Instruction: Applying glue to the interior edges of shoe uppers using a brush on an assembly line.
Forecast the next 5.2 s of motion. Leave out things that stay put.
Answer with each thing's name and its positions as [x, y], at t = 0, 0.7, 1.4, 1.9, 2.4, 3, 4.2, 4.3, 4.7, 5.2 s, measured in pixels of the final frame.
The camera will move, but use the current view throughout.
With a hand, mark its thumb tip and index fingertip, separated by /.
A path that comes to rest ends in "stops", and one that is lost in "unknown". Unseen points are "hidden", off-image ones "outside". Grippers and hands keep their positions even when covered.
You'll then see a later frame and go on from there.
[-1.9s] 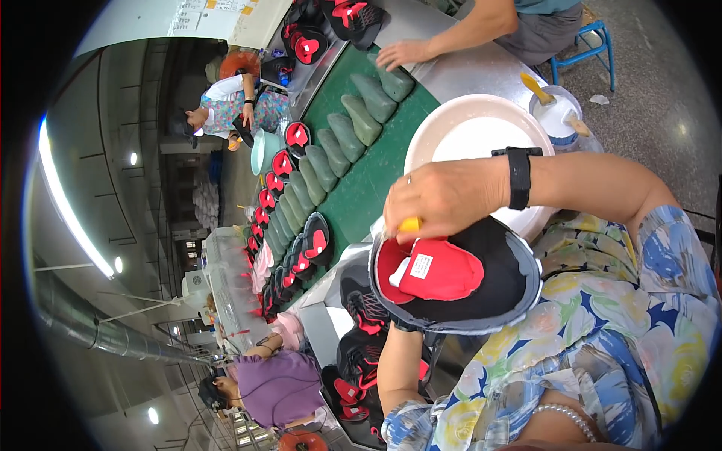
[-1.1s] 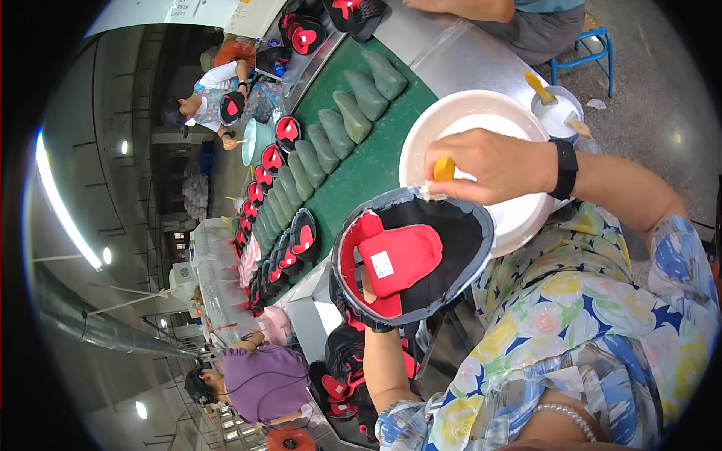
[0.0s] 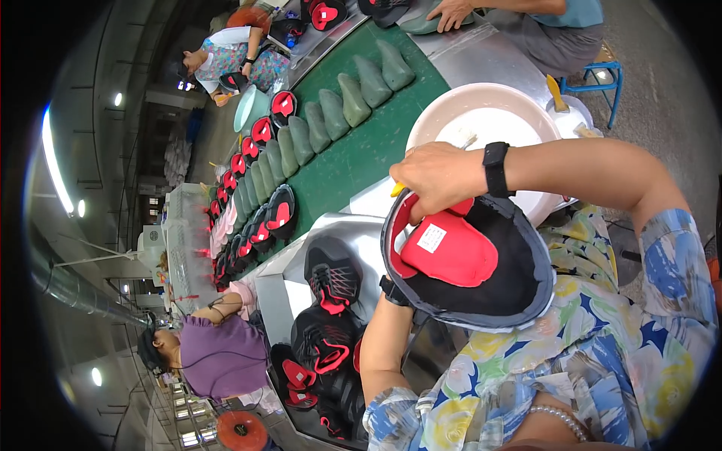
yellow-handled glue brush: [400, 187] [394, 183] [478, 122] [480, 144] [499, 170] [470, 183] [467, 156] [468, 157] [475, 117] [452, 145]
black and red shoe upper: [466, 255] [464, 238] [292, 199] stops
black and red shoe upper: [333, 274] [333, 274] [333, 274] [333, 274] [365, 263] [339, 243] [383, 171] [384, 169] [411, 224] [433, 233]
left hand: [422, 213]/[425, 190] [418, 209]/[418, 186] [299, 207]/[299, 203] [304, 265]/[294, 239] [353, 274]/[354, 255] [316, 248]/[314, 229] [350, 198]/[320, 175] [362, 189]/[329, 167] [383, 202]/[383, 183] [399, 210]/[393, 190]
right hand: [422, 208]/[417, 185] [419, 192]/[401, 174] [461, 92]/[460, 116] [470, 106]/[465, 122] [491, 124]/[492, 151] [477, 200]/[472, 184] [463, 150]/[473, 154] [461, 153]/[472, 159] [473, 132]/[471, 116] [450, 162]/[454, 148]

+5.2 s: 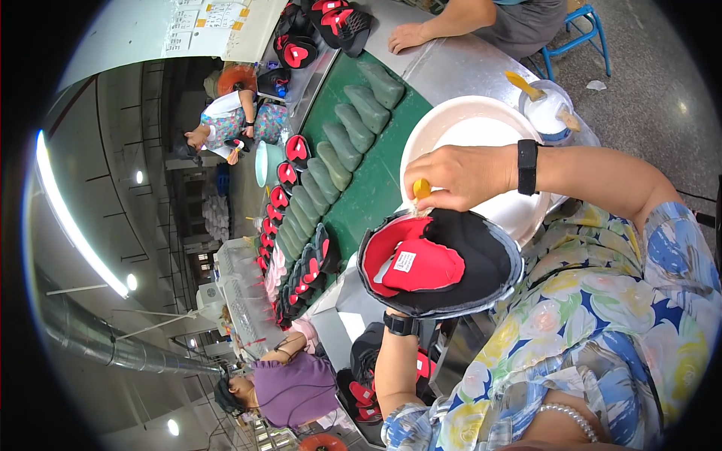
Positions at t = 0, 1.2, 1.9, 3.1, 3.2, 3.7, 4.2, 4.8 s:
yellow-handled glue brush: [421, 194] [436, 251] [417, 175] [490, 140] [494, 148] [453, 184] [425, 177] [424, 160]
black and red shoe upper: [439, 262] [369, 247] [377, 247] [323, 252] stops
black and red shoe upper: hidden hidden hidden [375, 352] [377, 357] [347, 334] [395, 274] [368, 225]
left hand: [403, 250]/[397, 230] [357, 257]/[346, 242] [359, 256]/[347, 245] [352, 316]/[335, 296] [385, 384]/[366, 358] [343, 341]/[330, 331] [370, 276]/[359, 254] [349, 244]/[331, 232]
right hand: [423, 210]/[423, 195] [446, 266]/[437, 251] [408, 177]/[423, 162] [480, 121]/[484, 122] [485, 129]/[487, 129] [449, 192]/[455, 180] [427, 187]/[419, 174] [411, 159]/[432, 149]

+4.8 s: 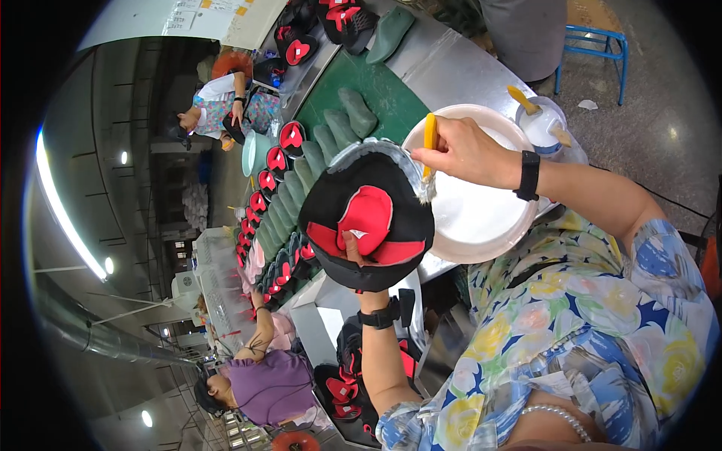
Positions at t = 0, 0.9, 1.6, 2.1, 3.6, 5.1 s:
yellow-handled glue brush: [429, 158] [403, 218] [416, 180] [464, 175] [456, 157] [453, 190]
black and red shoe upper: [367, 216] [430, 278] [435, 267] [390, 252] [361, 216] [316, 232]
black and red shoe upper: hidden hidden hidden hidden [352, 343] [319, 327]
left hand: [345, 234]/[326, 222] [401, 255]/[402, 240] [403, 253]/[398, 236] [360, 252]/[349, 235] [350, 240]/[340, 234] [302, 334]/[301, 322]
right hand: [417, 155]/[436, 148] [418, 234]/[407, 223] [423, 197]/[428, 182] [468, 183]/[467, 172] [453, 154]/[457, 149] [448, 195]/[451, 185]

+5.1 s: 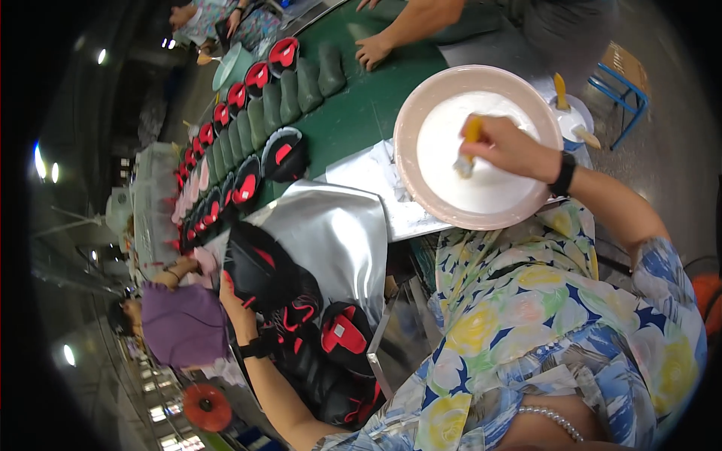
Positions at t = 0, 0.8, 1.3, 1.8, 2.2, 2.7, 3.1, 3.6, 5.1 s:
yellow-handled glue brush: [469, 145] [483, 89] [466, 135] [480, 115] [461, 123] [479, 129] [500, 122] [501, 110] [450, 171]
black and red shoe upper: [259, 268] [467, 121] [498, 87] [469, 192] [478, 195] [506, 178] [478, 150] [318, 151] [312, 141]
black and red shoe upper: hidden hidden hidden hidden hidden hidden hidden [281, 293] [359, 241]
left hand: [233, 275]/[234, 259] [347, 150]/[342, 131] [356, 157]/[323, 130] [396, 190]/[395, 179] [405, 195]/[406, 179] [360, 176]/[378, 157] [345, 167]/[344, 157] [292, 185]/[290, 175] [358, 247]/[361, 222]
right hand: [464, 148]/[468, 140] [477, 87]/[491, 86] [460, 123]/[468, 133] [481, 134]/[478, 115] [459, 137]/[461, 126] [470, 144]/[475, 129] [491, 134]/[492, 122] [503, 113]/[505, 103] [446, 182]/[451, 171]

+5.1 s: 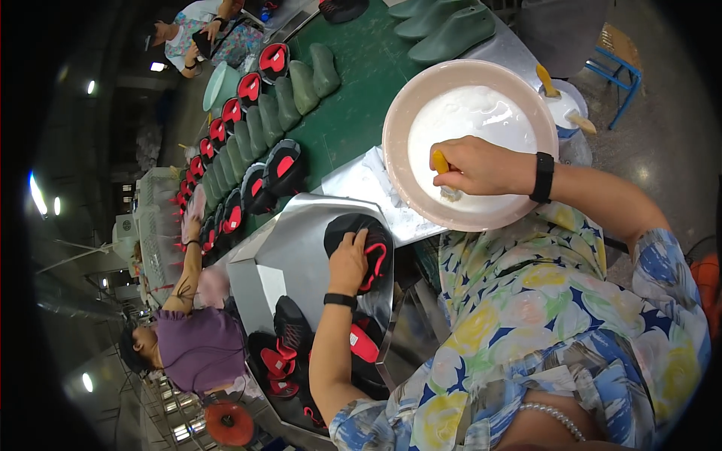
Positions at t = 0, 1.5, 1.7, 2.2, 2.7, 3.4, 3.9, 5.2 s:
yellow-handled glue brush: [443, 171] [456, 134] [476, 115] [440, 170] [471, 131] [482, 144] [490, 121] [504, 154]
black and red shoe upper: [359, 250] [379, 126] [363, 153] [456, 242] [433, 219] [372, 194] [294, 175] [276, 171]
black and red shoe upper: [292, 327] [292, 327] [292, 327] [292, 327] [292, 327] [292, 327] [292, 327] [321, 271]
left hand: [361, 255]/[362, 229] [331, 151]/[306, 126] [324, 152]/[321, 131] [409, 201]/[404, 173] [366, 197]/[364, 173] [333, 198]/[329, 178] [285, 187]/[285, 178] [322, 293]/[305, 269]
right hand: [440, 183]/[444, 171] [450, 123]/[459, 129] [472, 115]/[474, 105] [432, 190]/[428, 176] [464, 140]/[470, 128] [486, 155]/[483, 139] [497, 117]/[496, 110] [510, 144]/[506, 137]

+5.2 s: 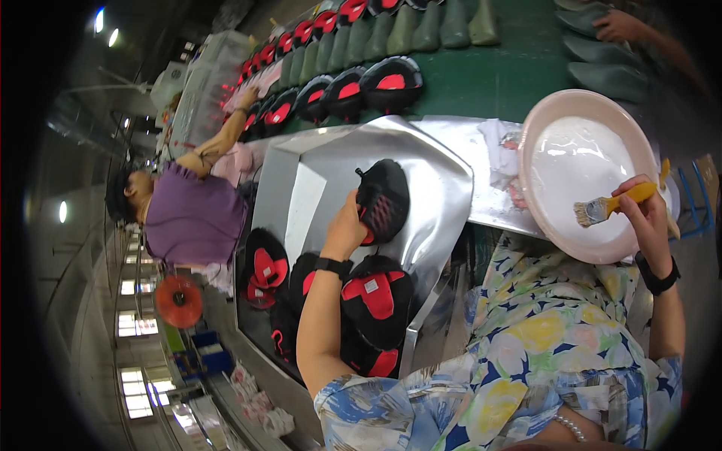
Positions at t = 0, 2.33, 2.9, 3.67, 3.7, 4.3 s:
yellow-handled glue brush: [615, 203] [640, 156] [609, 156] [629, 174] [629, 174] [647, 183]
black and red shoe upper: [381, 202] [552, 180] [546, 195] [533, 173] [529, 164] [461, 115]
left hand: [360, 224]/[356, 192] [505, 153]/[509, 123] [504, 190]/[510, 166] [484, 152]/[485, 130] [481, 151]/[482, 128] [426, 118]/[427, 105]
right hand: [624, 199]/[623, 191] [637, 168]/[639, 151] [604, 166]/[608, 158] [620, 179]/[622, 165] [624, 176]/[626, 163] [650, 188]/[655, 178]

